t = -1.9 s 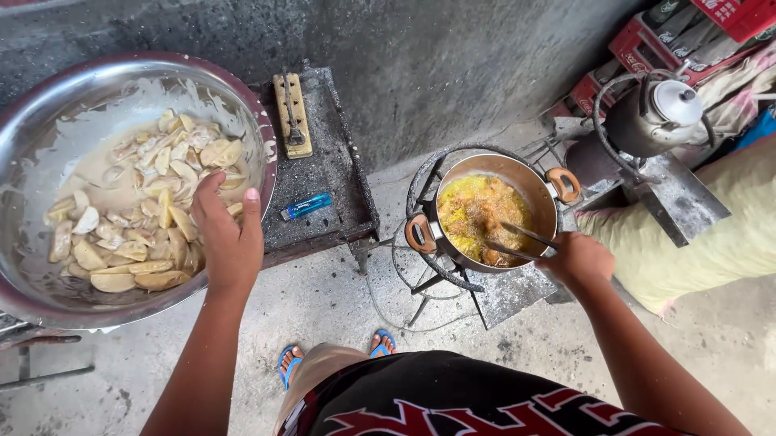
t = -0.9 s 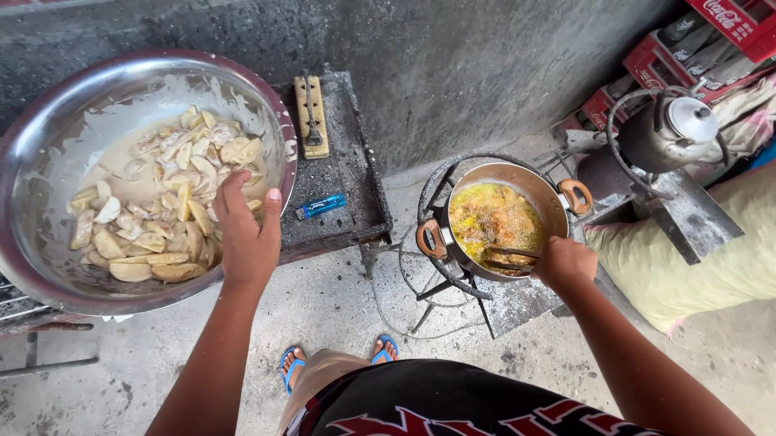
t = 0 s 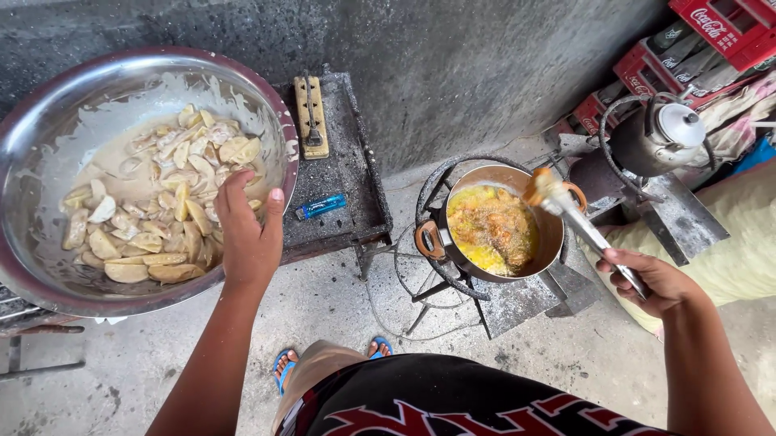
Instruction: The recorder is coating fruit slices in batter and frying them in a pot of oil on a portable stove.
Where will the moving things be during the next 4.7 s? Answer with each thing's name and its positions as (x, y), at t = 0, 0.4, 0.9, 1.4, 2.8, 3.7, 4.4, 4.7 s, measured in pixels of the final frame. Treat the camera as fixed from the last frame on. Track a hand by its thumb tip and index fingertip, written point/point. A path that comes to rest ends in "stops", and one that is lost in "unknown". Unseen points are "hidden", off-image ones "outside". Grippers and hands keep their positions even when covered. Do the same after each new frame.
metal tongs: (587, 233) (562, 249) (553, 256) (501, 197) (413, 69) (519, 254) (510, 251) (528, 249)
golden fried fruit slice: (537, 185) (527, 220) (532, 216) (485, 146) hidden hidden hidden hidden
golden fried fruit slice: hidden hidden hidden hidden hidden hidden (478, 241) (490, 226)
left hand: (278, 193)/(251, 172) (283, 193)/(260, 173) (282, 200)/(268, 179) (240, 220)/(253, 216) (221, 235)/(227, 232) (290, 194)/(277, 179) stops
right hand: (608, 254)/(607, 262) (587, 266)/(587, 267) (555, 287)/(570, 289) (505, 225)/(517, 232) (412, 106)/(438, 101) (527, 273)/(539, 257) (520, 268)/(534, 262) (542, 273)/(558, 254)

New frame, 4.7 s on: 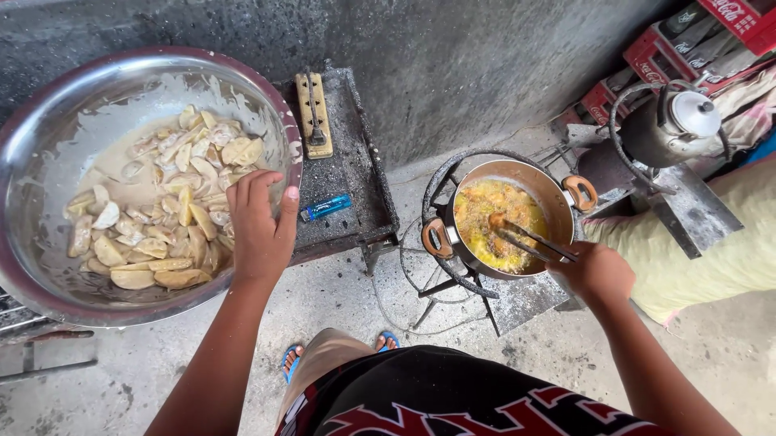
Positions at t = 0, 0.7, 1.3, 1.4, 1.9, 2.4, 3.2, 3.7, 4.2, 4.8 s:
metal tongs: (536, 243) (579, 239) (565, 249) (562, 248) (248, 102) outside (577, 217) (528, 248) (554, 256) (532, 240)
golden fried fruit slice: (497, 220) (555, 185) (547, 196) (547, 196) (162, 48) hidden hidden hidden hidden hidden
left hand: (295, 191)/(280, 176) (298, 194)/(291, 183) (293, 194)/(288, 182) (293, 195)/(289, 182) (209, 242)/(218, 242) (68, 317)/(83, 309) (270, 205)/(267, 191) (304, 188)/(284, 166) (301, 187)/(279, 167) (294, 188)/(273, 168)
right hand: (549, 268)/(566, 249) (575, 266)/(602, 267) (559, 276)/(587, 281) (557, 276)/(586, 280) (281, 138)/(297, 117) outside (573, 225)/(596, 226) (537, 265)/(559, 261) (564, 277)/(585, 273) (540, 262)/(562, 255)

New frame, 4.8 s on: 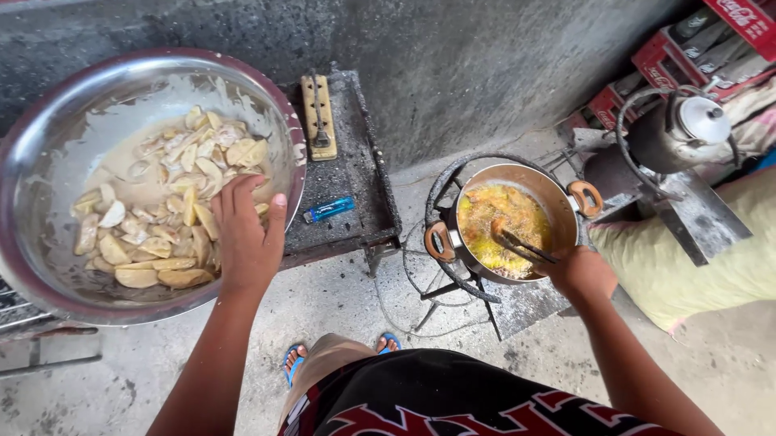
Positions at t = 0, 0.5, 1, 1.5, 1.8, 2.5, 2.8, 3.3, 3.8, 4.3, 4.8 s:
metal tongs: (527, 249) (586, 230) (571, 253) (567, 255) (545, 229) outside outside outside (448, 118) (542, 246) (550, 252)
golden fried fruit slice: (498, 226) (559, 174) (549, 212) (542, 214) (516, 180) outside outside outside hidden hidden hidden
left hand: (281, 198)/(260, 177) (281, 194)/(263, 175) (284, 197)/(268, 179) (281, 201)/(268, 184) (290, 209)/(283, 194) (192, 291)/(179, 246) (181, 302)/(178, 261) (207, 287)/(202, 254) (237, 233)/(233, 214) (245, 202)/(220, 180) (249, 205)/(224, 184)
right hand: (535, 272)/(558, 266) (580, 255)/(604, 250) (567, 279)/(586, 277) (572, 278)/(595, 278) (543, 257)/(568, 258) outside outside outside (436, 158)/(451, 151) (538, 267)/(575, 257) (553, 275)/(589, 261)

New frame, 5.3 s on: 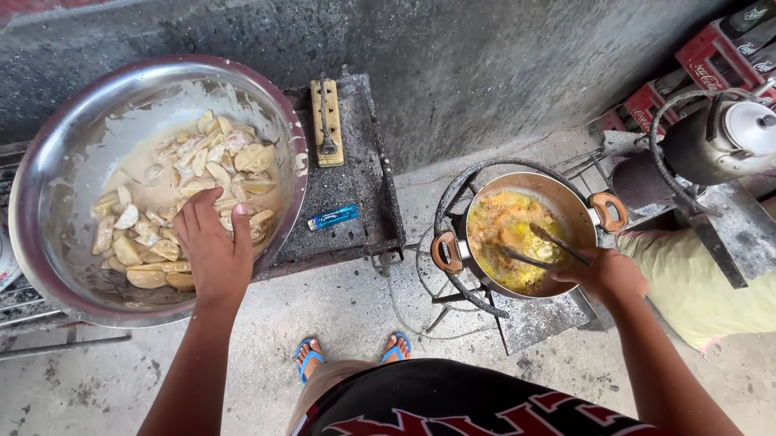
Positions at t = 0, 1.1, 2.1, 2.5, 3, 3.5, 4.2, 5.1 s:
metal tongs: (546, 253) (543, 235) (581, 267) (567, 265) (574, 274) (596, 275) (593, 234) (100, 81)
left hand: (242, 210)/(219, 191) (244, 209)/(222, 189) (244, 206)/(226, 188) (240, 207)/(221, 190) (242, 207)/(222, 191) (240, 203)/(222, 186) (236, 218)/(237, 207) (166, 317)/(162, 265)
right hand: (553, 279)/(575, 258) (551, 259)/(575, 235) (586, 295)/(617, 270) (587, 289)/(612, 268) (593, 292)/(609, 285) (613, 298)/(631, 296) (604, 256)/(622, 245) (75, 94)/(101, 65)

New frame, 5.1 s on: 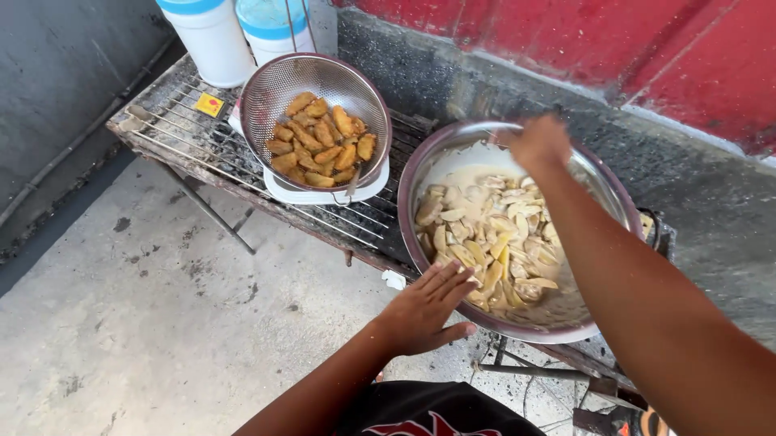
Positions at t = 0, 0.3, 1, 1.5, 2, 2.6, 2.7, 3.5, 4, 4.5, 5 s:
metal tongs: (515, 128) (505, 96) (536, 137) (599, 136) outside outside outside outside outside outside (597, 152)
left hand: (475, 328)/(472, 279) (475, 332)/(475, 282) (479, 330)/(476, 284) (479, 329)/(475, 284) (597, 337)/(587, 297) (640, 315)/(630, 277) (643, 314)/(631, 275) (639, 313)/(623, 276) (640, 312)/(622, 275) (645, 316)/(634, 284) (542, 335)/(530, 289)
right hand: (496, 127)/(522, 119) (499, 121)/(524, 108) (524, 162)/(554, 147) (579, 158)/(590, 162) outside/(739, 249) outside outside outside outside outside (626, 184)/(632, 167)

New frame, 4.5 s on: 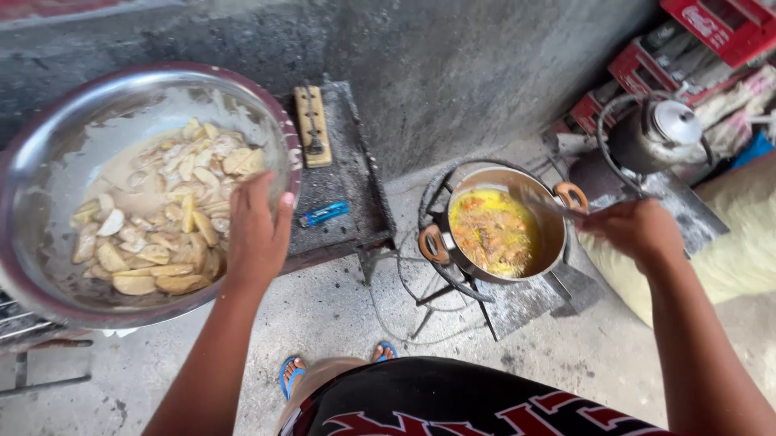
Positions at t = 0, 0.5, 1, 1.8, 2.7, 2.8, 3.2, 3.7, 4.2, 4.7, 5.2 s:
metal tongs: (558, 210) (46, 93) outside (479, 70) (523, 234) (525, 236) (537, 236) (522, 219) (505, 210) (536, 243) (539, 250)
left hand: (289, 196)/(272, 173) (214, 285)/(183, 252) (140, 329)/(123, 284) (255, 246)/(250, 227) (258, 220)/(233, 205) (259, 219)/(234, 206) (260, 219)/(235, 205) (264, 219)/(238, 207) (265, 220)/(240, 209) (266, 219)/(241, 206) (274, 217)/(244, 206)
right hand: (582, 226)/(589, 225) (101, 106)/(112, 81) outside (467, 121)/(480, 123) (532, 252)/(553, 238) (535, 252)/(553, 236) (543, 258)/(567, 245) (532, 234)/(552, 227) (516, 226)/(530, 212) (546, 259)/(578, 250) (547, 266)/(577, 259)

